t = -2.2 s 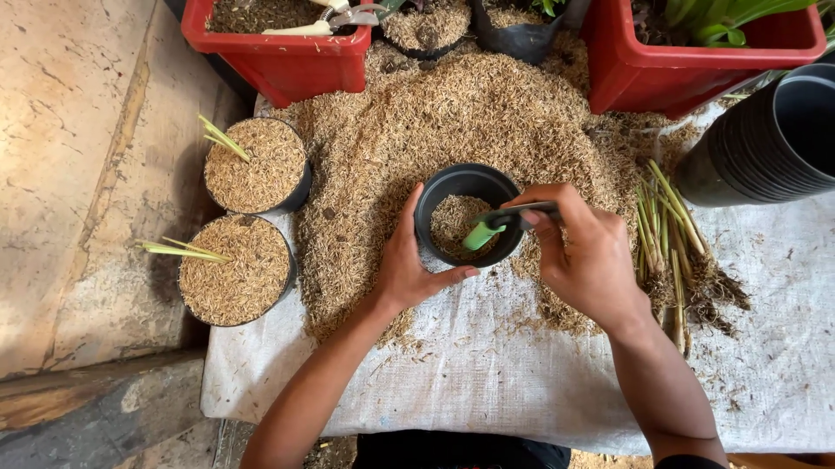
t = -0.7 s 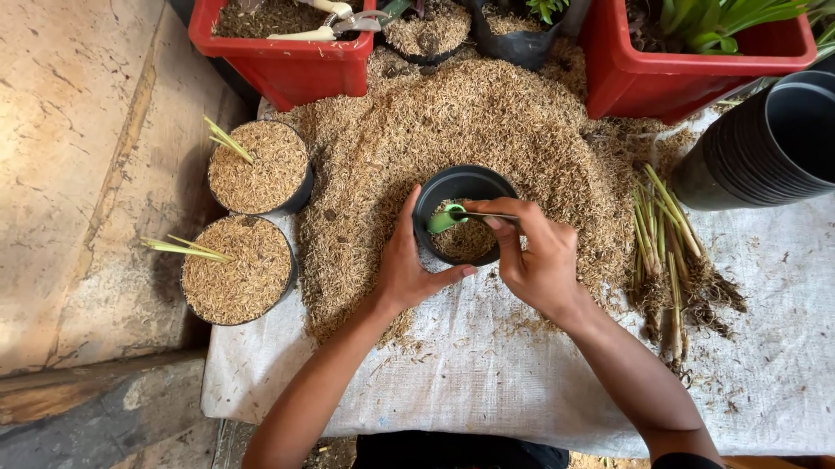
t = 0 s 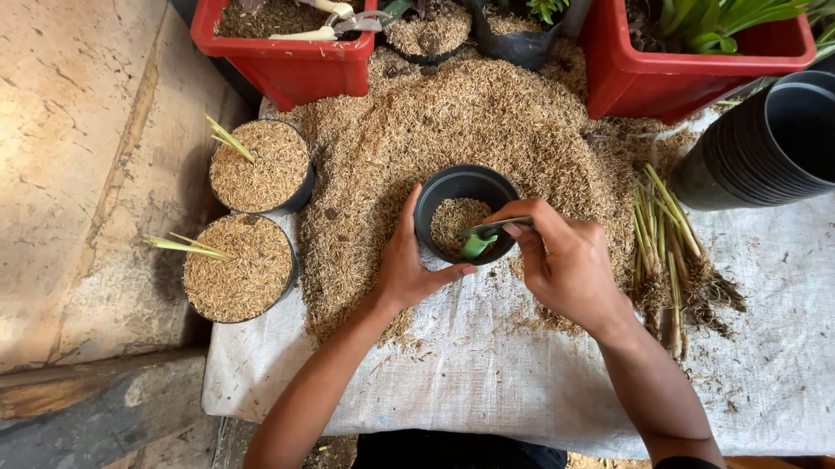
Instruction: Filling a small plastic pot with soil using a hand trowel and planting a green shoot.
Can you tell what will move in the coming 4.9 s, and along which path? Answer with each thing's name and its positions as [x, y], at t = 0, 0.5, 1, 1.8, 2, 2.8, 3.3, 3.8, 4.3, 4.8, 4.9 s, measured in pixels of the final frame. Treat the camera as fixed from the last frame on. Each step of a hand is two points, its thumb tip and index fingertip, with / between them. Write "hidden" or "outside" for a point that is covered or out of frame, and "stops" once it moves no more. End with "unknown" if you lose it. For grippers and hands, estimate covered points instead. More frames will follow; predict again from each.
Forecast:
hand trowel with green handle: [491, 231] [505, 213] [496, 205] [450, 233] [524, 171] [539, 282] [540, 242] [541, 200] [544, 202] [513, 222] [510, 226]
right hand: [517, 228]/[495, 221] [528, 206]/[513, 204] [523, 203]/[508, 196] [455, 239]/[445, 224] [544, 204]/[560, 187] [560, 308]/[551, 276] [510, 213]/[506, 190] [533, 217]/[537, 195] [551, 215]/[550, 198] [531, 245]/[522, 217] [528, 241]/[521, 208]

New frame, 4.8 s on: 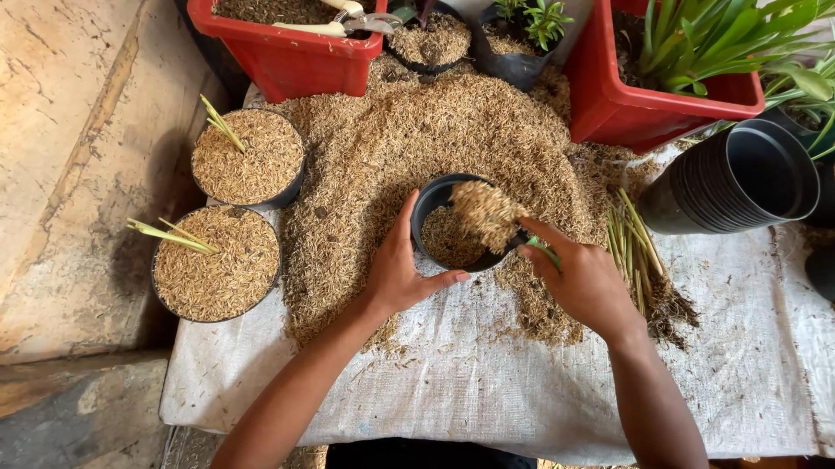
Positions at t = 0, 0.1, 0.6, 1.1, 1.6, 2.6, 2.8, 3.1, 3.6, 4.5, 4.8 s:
hand trowel with green handle: [511, 232] [509, 236] [544, 185] [548, 190] [510, 209] [473, 204] [481, 203] [490, 211] [511, 218] [493, 195] [471, 211]
right hand: [528, 255]/[520, 228] [526, 252]/[520, 220] [562, 219]/[574, 195] [509, 201]/[513, 153] [520, 201]/[597, 161] [494, 207]/[500, 202] [503, 207]/[511, 202] [517, 207]/[513, 199] [528, 205]/[523, 189] [518, 194]/[520, 179] [498, 210]/[492, 201]

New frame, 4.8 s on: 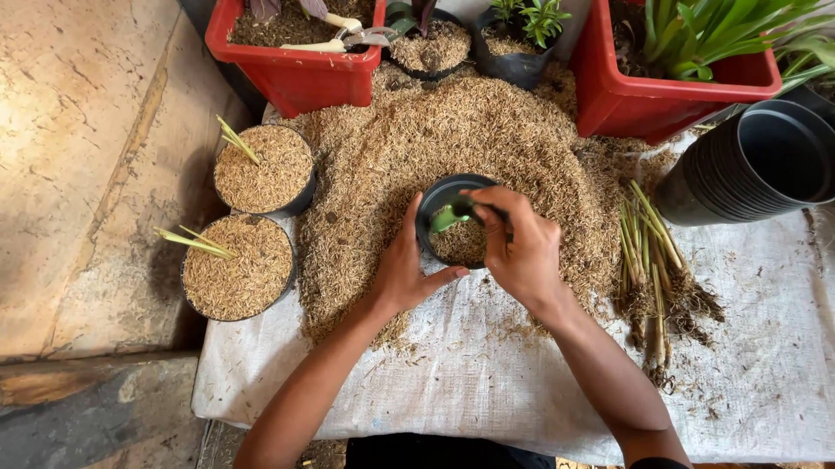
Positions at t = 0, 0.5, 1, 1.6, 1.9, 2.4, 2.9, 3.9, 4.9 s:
hand trowel with green handle: [463, 208] [467, 230] [493, 225] [505, 205] [498, 199] [476, 195] [483, 220] [476, 212] [480, 210]
right hand: [491, 206]/[482, 198] [492, 220]/[475, 211] [513, 212]/[496, 205] [522, 193]/[508, 182] [519, 193]/[507, 178] [505, 195]/[494, 188] [510, 206]/[506, 195] [502, 206]/[493, 192] [502, 203]/[488, 192]

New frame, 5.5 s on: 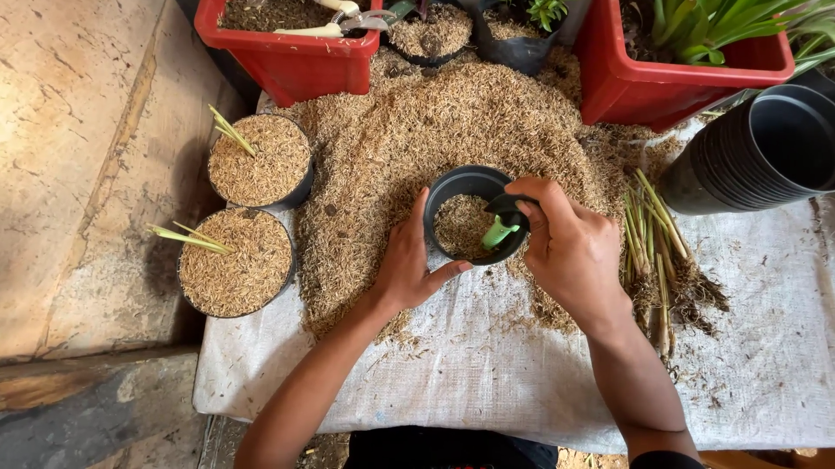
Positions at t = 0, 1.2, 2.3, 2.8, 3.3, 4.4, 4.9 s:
hand trowel with green handle: [506, 215] [458, 175] [538, 213] [555, 205] [504, 223] [559, 134] [499, 170]
right hand: [525, 199]/[510, 190] [477, 193]/[476, 178] [538, 231]/[534, 212] [568, 231]/[562, 201] [527, 233]/[510, 219] [545, 138]/[532, 139] [513, 160]/[565, 118]

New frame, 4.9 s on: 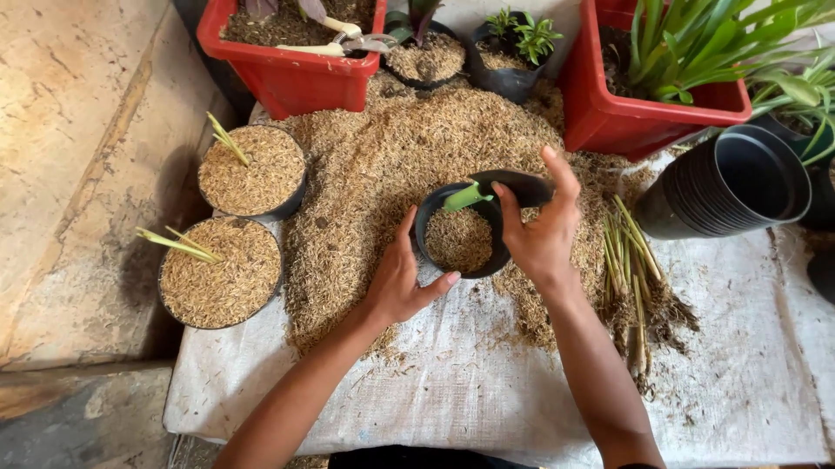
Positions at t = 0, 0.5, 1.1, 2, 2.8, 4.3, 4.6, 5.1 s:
hand trowel with green handle: [493, 189] [468, 205] [499, 202] [483, 211] [503, 203] [492, 212] [488, 218] [503, 217]
right hand: [506, 181]/[557, 143] [483, 200]/[490, 180] [515, 192]/[514, 164] [496, 204]/[496, 171] [510, 195]/[494, 168] [503, 199]/[490, 182] [503, 203]/[496, 173] [515, 209]/[493, 184]

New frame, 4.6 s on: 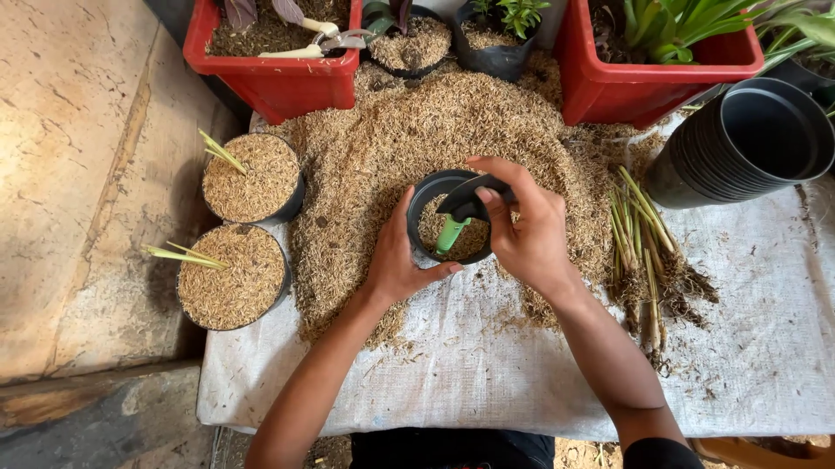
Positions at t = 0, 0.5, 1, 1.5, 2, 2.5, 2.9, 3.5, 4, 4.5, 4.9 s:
hand trowel with green handle: [465, 208] [479, 206] [479, 198] [461, 185] [449, 190] [445, 211] [460, 226] [477, 215] [469, 209] [470, 194] [484, 180]
right hand: [480, 192]/[466, 163] [493, 197]/[465, 173] [500, 190]/[469, 171] [487, 186]/[464, 170] [475, 191]/[459, 181] [473, 202]/[465, 192] [474, 212]/[461, 201] [481, 200]/[468, 183] [477, 201]/[467, 182] [485, 188]/[479, 166] [497, 174]/[495, 149]

